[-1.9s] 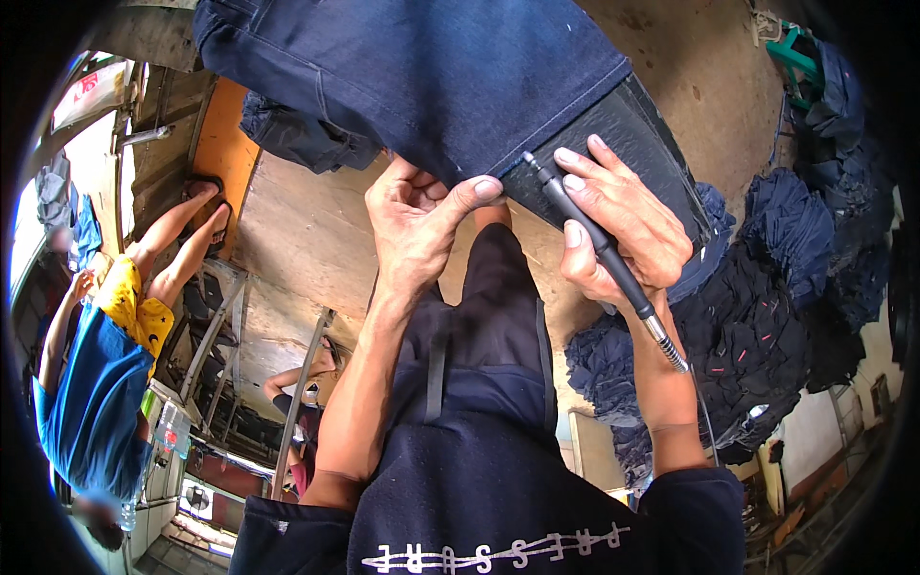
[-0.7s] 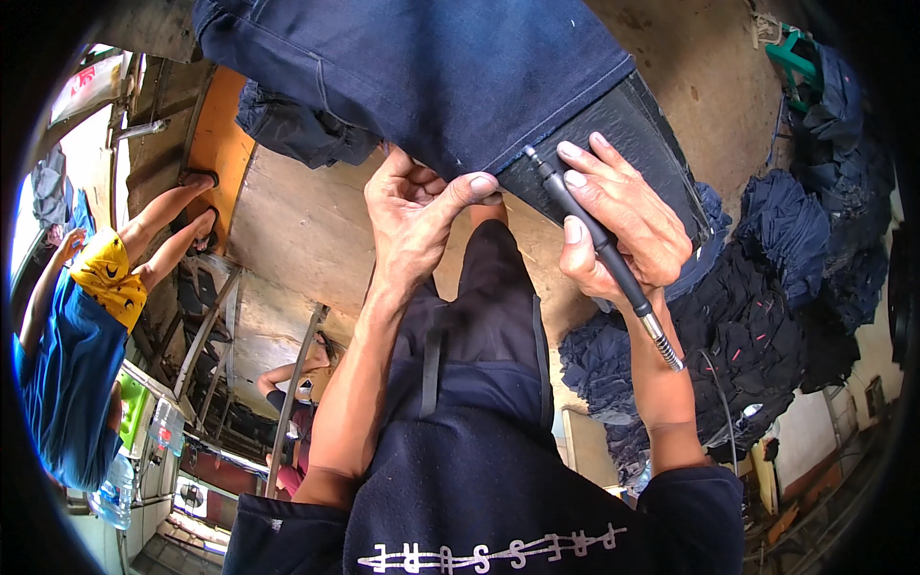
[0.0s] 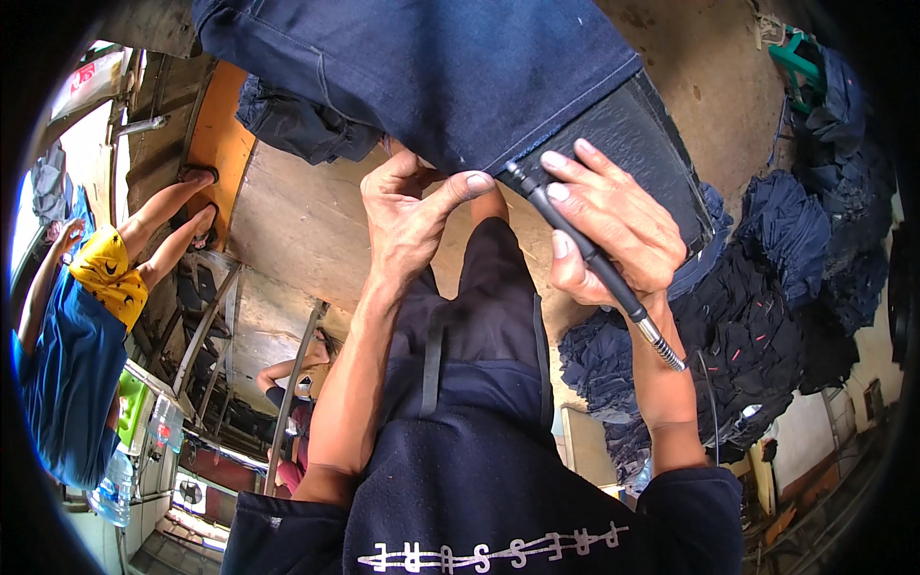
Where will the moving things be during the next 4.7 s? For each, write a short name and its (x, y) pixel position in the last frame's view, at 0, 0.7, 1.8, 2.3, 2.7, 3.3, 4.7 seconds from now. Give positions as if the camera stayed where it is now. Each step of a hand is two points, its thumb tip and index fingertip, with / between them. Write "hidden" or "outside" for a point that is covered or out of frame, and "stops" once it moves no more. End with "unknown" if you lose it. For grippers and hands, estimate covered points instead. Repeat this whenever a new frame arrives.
black corded rotary grinder pen: (591, 254) (618, 239) (644, 222) (661, 209) (646, 218) (639, 222) (628, 234)
left hand: (484, 178)/(464, 165) (474, 148)/(469, 132) (471, 153)/(466, 138) (473, 154)/(467, 138) (474, 151)/(467, 133) (478, 152)/(468, 126) (472, 152)/(469, 136)
right hand: (563, 222)/(554, 186) (588, 205)/(581, 175) (620, 185)/(619, 149) (642, 165)/(641, 126) (634, 179)/(627, 136) (622, 187)/(616, 142) (599, 199)/(596, 168)

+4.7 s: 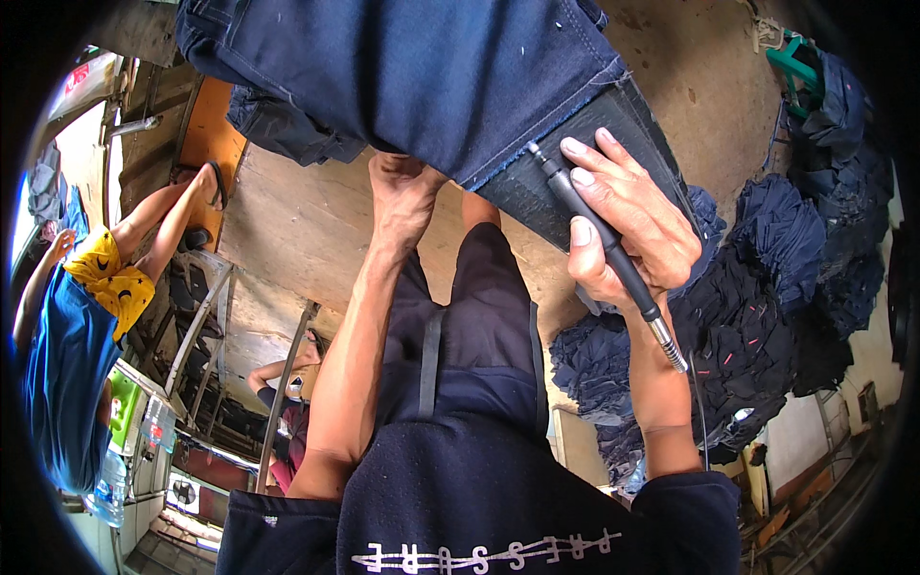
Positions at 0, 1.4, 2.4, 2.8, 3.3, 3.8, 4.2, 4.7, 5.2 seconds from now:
black corded rotary grinder pen: (608, 246) (571, 286) (678, 229) (537, 137) (510, 144) (513, 130) (559, 103) (551, 107) (561, 97)
navy denim shorts with white logo patch: (405, 78) (399, 8) (399, 8) (475, 51) (446, 46) (453, 46) (468, 57) (466, 56) (454, 54)
left hand: (454, 158)/(451, 141) (266, 66)/(279, 55) (415, 72)/(369, 3) (381, 49)/outside (412, 66)/outside (412, 52)/outside (391, 52)/outside (425, 47)/outside (433, 21)/outside
right hand: (579, 209)/(575, 176) (528, 214)/(578, 187) (631, 146)/(645, 112) (484, 94)/(468, 50) (471, 114)/(450, 73) (479, 103)/(460, 52) (518, 73)/(498, 22) (522, 81)/(499, 31) (533, 78)/(511, 27)

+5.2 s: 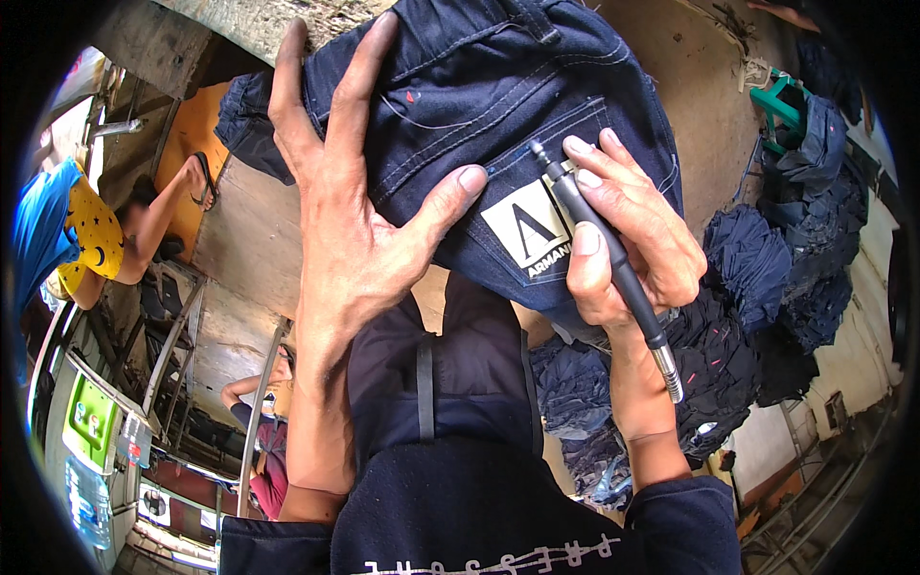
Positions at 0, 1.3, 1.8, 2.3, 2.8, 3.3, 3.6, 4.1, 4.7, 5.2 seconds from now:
black corded rotary grinder pen: (614, 254) (633, 247) (719, 301) (676, 325) (747, 332) (584, 312) (635, 294) (571, 291) (572, 293) (568, 299)
navy denim shorts with white logo patch: (503, 151) (504, 153) (512, 164) (521, 177) (662, 274) (508, 136) (519, 156) (534, 137) stops
left hand: (531, 171)/outside (470, 143)/(386, 22) (421, 134)/(364, 42) (569, 80)/(527, 25) (638, 262)/(619, 252) outside (480, 214)/(541, 123) (452, 204)/(547, 84) (445, 226)/(548, 92) (444, 207)/(541, 80)
right hand: (592, 225)/(585, 174) (610, 207)/(609, 155) (729, 260)/(725, 212) (680, 274)/(687, 272) (765, 285)/(770, 282) (538, 281)/(560, 264) (603, 249)/(609, 207) (529, 251)/(518, 222) stops

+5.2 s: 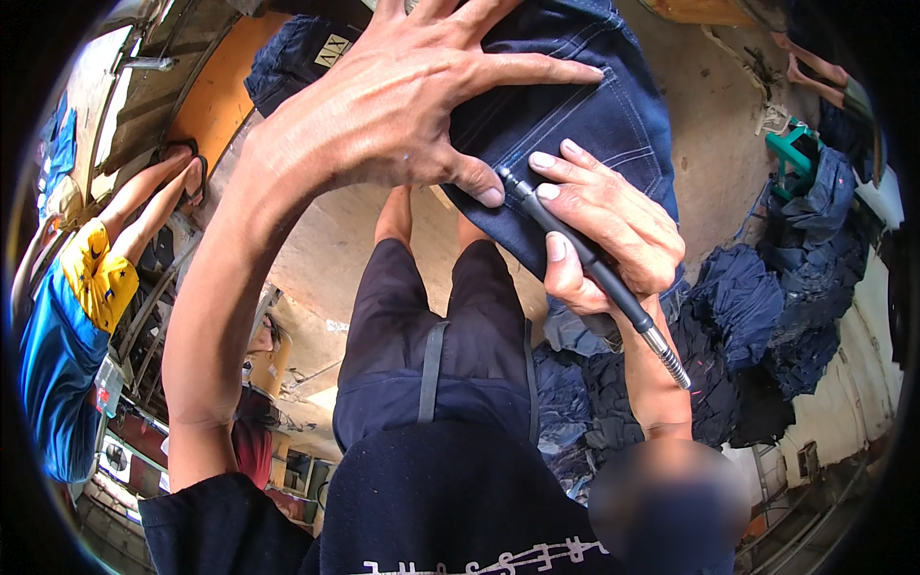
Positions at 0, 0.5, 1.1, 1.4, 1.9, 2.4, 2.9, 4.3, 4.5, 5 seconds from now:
black corded rotary grinder pen: (592, 263) (629, 237) (632, 236) (647, 227) (662, 213) (658, 216) (708, 307) (549, 418) (523, 417) (576, 350)
navy denim shorts with white logo patch: (568, 126) (558, 131) (551, 134) (548, 136) (542, 150) (539, 153) (546, 124) (622, 304) stops
dark denim shorts with yellowish logo patch: (298, 63) (298, 63) (298, 63) (298, 63) (298, 63) (298, 63) (298, 63) (340, 111) (326, 90) (326, 90)
left hand: (479, 170)/(592, 69) (490, 180)/(606, 54) unknown
right hand: (563, 220)/(555, 185) (602, 197)/(590, 154) (604, 196)/(592, 155) (622, 183)/(614, 139) (635, 167)/(626, 120) (624, 172)/(617, 128) (719, 237)/(726, 222) (557, 385)/(568, 383) (539, 385)/(544, 377) (594, 320)/(607, 333)

